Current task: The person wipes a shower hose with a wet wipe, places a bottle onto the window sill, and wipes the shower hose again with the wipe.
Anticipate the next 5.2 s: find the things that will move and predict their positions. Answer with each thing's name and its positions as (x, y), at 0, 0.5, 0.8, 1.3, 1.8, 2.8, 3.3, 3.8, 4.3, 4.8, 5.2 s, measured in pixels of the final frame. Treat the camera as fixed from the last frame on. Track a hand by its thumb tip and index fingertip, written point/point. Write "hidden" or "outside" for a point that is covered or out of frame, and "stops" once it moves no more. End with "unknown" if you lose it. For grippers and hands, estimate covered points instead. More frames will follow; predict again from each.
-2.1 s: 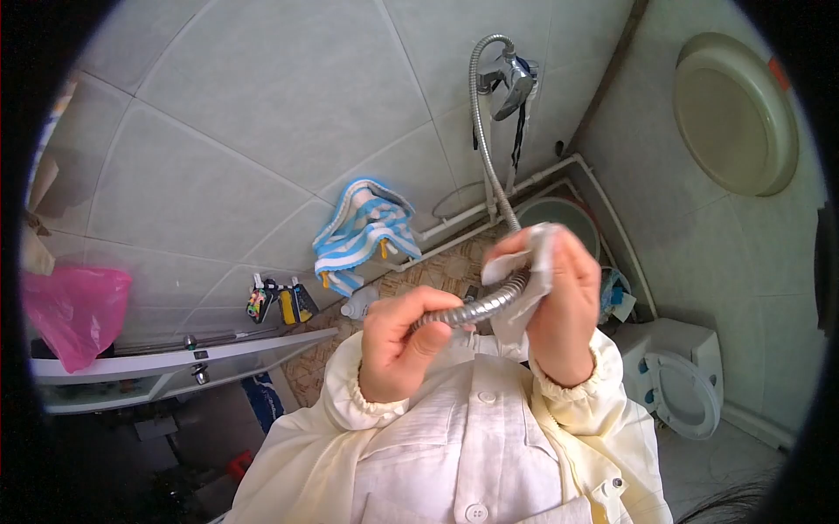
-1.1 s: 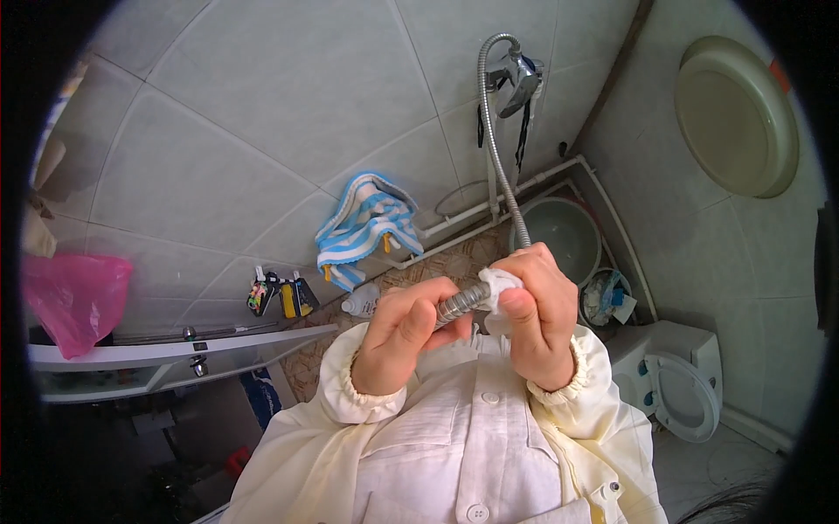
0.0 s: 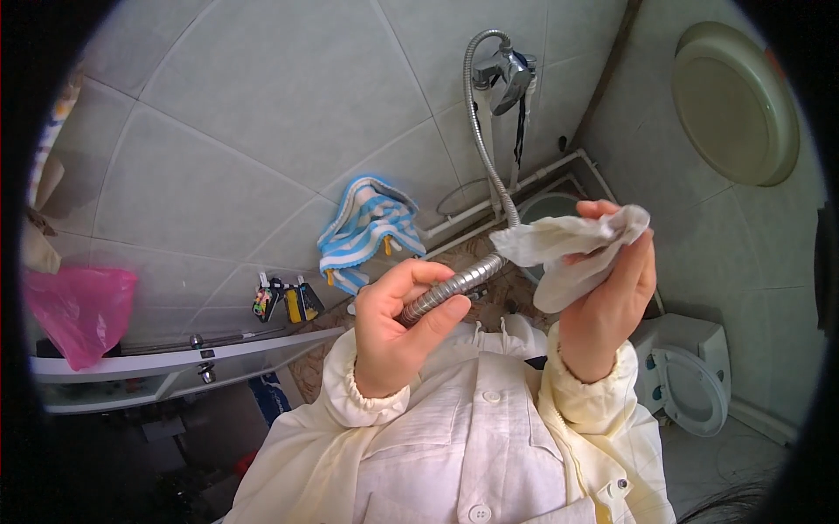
metal shower hose: (472, 276) (460, 302) (479, 291) (492, 279) (437, 291) (458, 296) (481, 307) (441, 316) (419, 297) (437, 269) (454, 271)
white wet wipe: (572, 249) (476, 281) (502, 280) (547, 232) (469, 285) (488, 289) (499, 268) (460, 299) (454, 292) (522, 221) (489, 260)
left hand: (465, 303)/(449, 279) (458, 316)/(474, 310) (456, 314)/(468, 316) (473, 313)/(471, 291) (458, 302)/(453, 263) (462, 309)/(459, 296) (469, 336)/(453, 307) (461, 330)/(448, 296) (401, 318)/(393, 282) (303, 351)/(308, 310) (329, 370)/(328, 323)
right hand: (648, 238)/(596, 212) (475, 285)/(468, 273) (513, 244)/(491, 244) (595, 204)/(555, 199) (479, 313)/(467, 271) (491, 285)/(495, 277) (516, 251)/(515, 252) (472, 314)/(471, 298) (461, 301)/(456, 273) (541, 210)/(527, 207) (507, 211)/(475, 234)

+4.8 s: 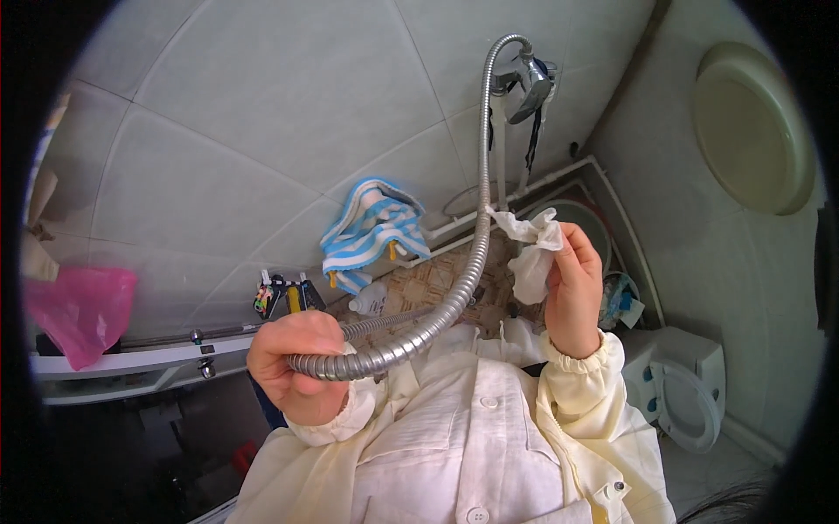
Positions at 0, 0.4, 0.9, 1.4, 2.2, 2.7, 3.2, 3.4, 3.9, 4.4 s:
metal shower hose: (448, 312) (466, 316) (503, 290) (462, 289) (446, 343) (459, 347) (445, 335) (437, 333) (462, 343) (429, 352)
white wet wipe: (535, 246) (501, 295) (511, 263) (485, 298) (493, 308) (478, 326) (465, 320) (458, 318) (505, 319) (428, 316)
left hand: (311, 398)/(314, 347) (338, 418)/(335, 361) (354, 376)/(410, 343) (360, 359)/(412, 335) (444, 362)/(442, 327) (471, 362)/(458, 334) (474, 348)/(461, 316) (451, 350)/(455, 320) (469, 370)/(461, 327) (441, 352)/(447, 319)
right hand: (555, 236)/(542, 232) (523, 244)/(488, 266) (574, 211)/(523, 251) (521, 274)/(476, 268) (509, 332)/(499, 307) (480, 303)/(463, 305) (466, 353)/(472, 330) (460, 349)/(470, 330) (521, 253)/(509, 239) (452, 356)/(434, 310)

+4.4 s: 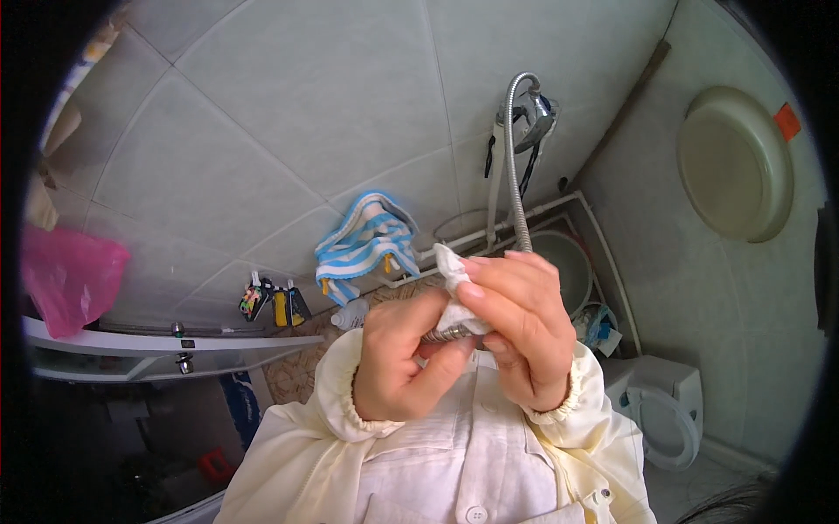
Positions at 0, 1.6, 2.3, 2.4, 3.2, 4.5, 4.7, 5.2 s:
metal shower hose: (452, 333) (453, 340) (504, 237) (502, 243) (468, 336) (476, 347) (474, 343) (481, 331)
white wet wipe: (458, 296) (479, 348) (447, 317) (445, 326) (485, 323) (501, 331) (494, 329) (508, 314)
left hand: (463, 333)/(470, 302) (475, 356)/(474, 320) (430, 303)/(451, 295) (430, 300)/(449, 294) (485, 353)/(466, 325) (494, 359)/(470, 334) (496, 355)/(470, 332) (490, 334)/(473, 316)
right hand: (475, 334)/(465, 289) (477, 311)/(464, 296) (444, 318)/(446, 281) (444, 307)/(446, 277) (481, 353)/(479, 305) (517, 335)/(478, 303) (514, 337)/(473, 294) (513, 323)/(486, 289)

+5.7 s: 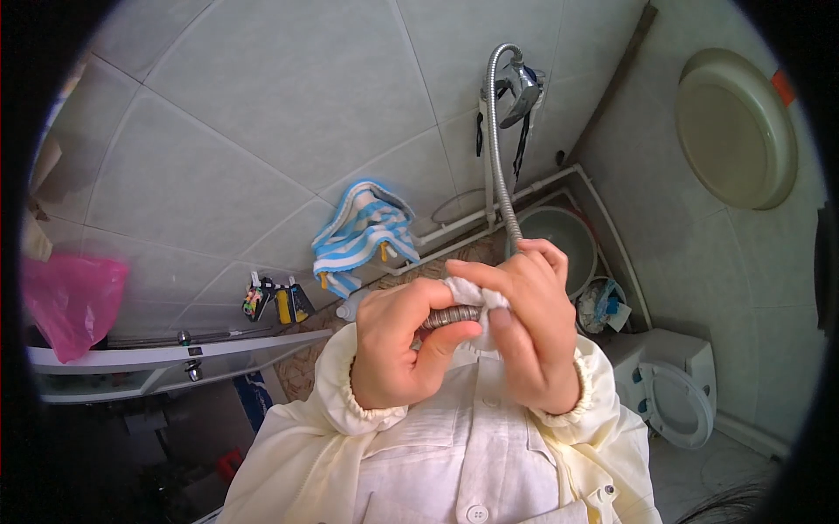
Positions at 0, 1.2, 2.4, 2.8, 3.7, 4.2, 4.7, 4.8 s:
metal shower hose: (456, 314) (449, 331) (463, 305) (480, 296) (436, 313) (445, 312) (443, 318) (450, 317)
white wet wipe: (480, 299) (472, 317) (500, 286) (526, 245) (473, 301) (477, 293) (476, 302) (484, 299)
left hand: (484, 325)/(464, 300) (469, 329)/(454, 310) (427, 288)/(463, 327) (486, 321)/(475, 306) (458, 326)/(460, 300) (470, 319)/(454, 301) (468, 331)/(463, 293) (477, 333)/(464, 297)
right hand: (495, 316)/(467, 267) (470, 323)/(455, 282) (484, 293)/(487, 271) (577, 210)/(529, 231) (486, 311)/(448, 270) (490, 312)/(448, 273) (490, 317)/(446, 276) (492, 308)/(454, 277)

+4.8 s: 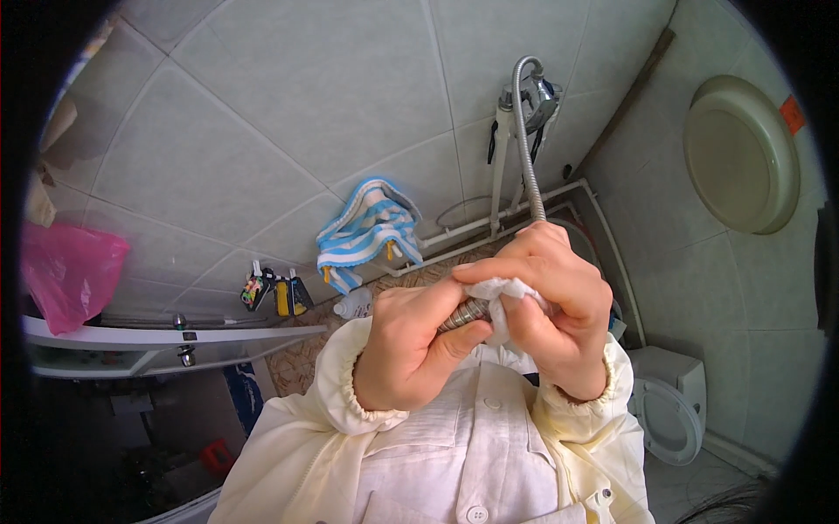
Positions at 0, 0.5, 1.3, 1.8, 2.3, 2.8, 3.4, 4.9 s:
metal shower hose: (467, 313) (480, 307) (464, 300) (489, 295) (473, 314) (468, 314) (471, 308) (462, 301)
white wet wipe: (502, 296) (500, 264) (499, 287) (535, 257) (502, 293) (503, 301) (506, 261) (503, 269)
left hand: (493, 329)/(481, 295) (483, 327)/(481, 326) (477, 313)/(488, 274) (494, 324)/(476, 317) (499, 326)/(475, 308) (489, 322)/(486, 297) (496, 322)/(483, 311) (476, 306)/(479, 308)
right hand: (508, 306)/(475, 273) (537, 297)/(501, 257) (516, 303)/(478, 261) (546, 265)/(510, 235) (514, 308)/(471, 270) (523, 317)/(478, 271) (510, 311)/(515, 284) (523, 313)/(499, 287)

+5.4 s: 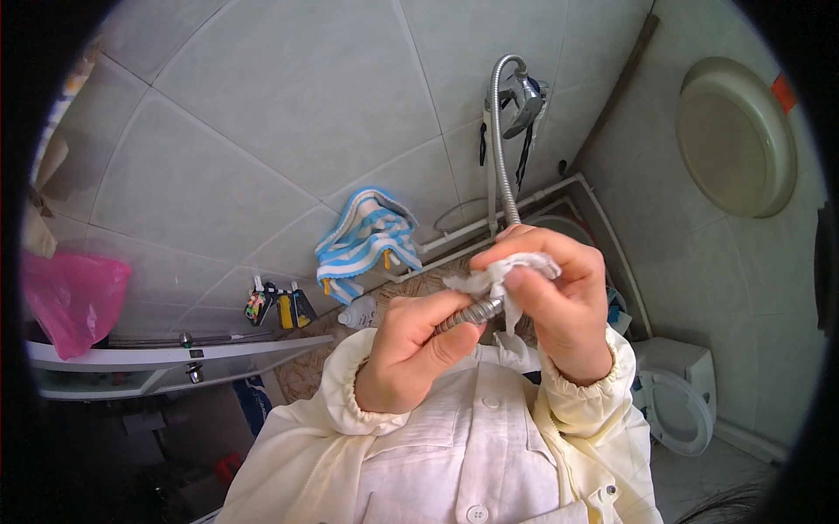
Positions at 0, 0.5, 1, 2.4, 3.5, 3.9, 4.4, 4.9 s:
metal shower hose: (477, 312) (470, 330) (481, 321) (476, 319) (459, 311) (474, 317) (488, 312) (525, 214)
white wet wipe: (509, 275) (501, 294) (503, 258) (505, 290) (494, 287) (501, 289) (516, 280) (480, 299)
left hand: (479, 329)/(482, 326) (498, 338)/(490, 324) (493, 348)/(468, 341) (496, 333)/(476, 312) (486, 321)/(475, 304) (494, 330)/(481, 307) (497, 337)/(480, 326) (474, 332)/(481, 321)
right hand: (518, 278)/(494, 258) (482, 308)/(469, 287) (539, 300)/(505, 273) (518, 324)/(521, 306) (500, 320)/(504, 306) (508, 311)/(506, 293) (540, 288)/(526, 269) (478, 330)/(471, 305)

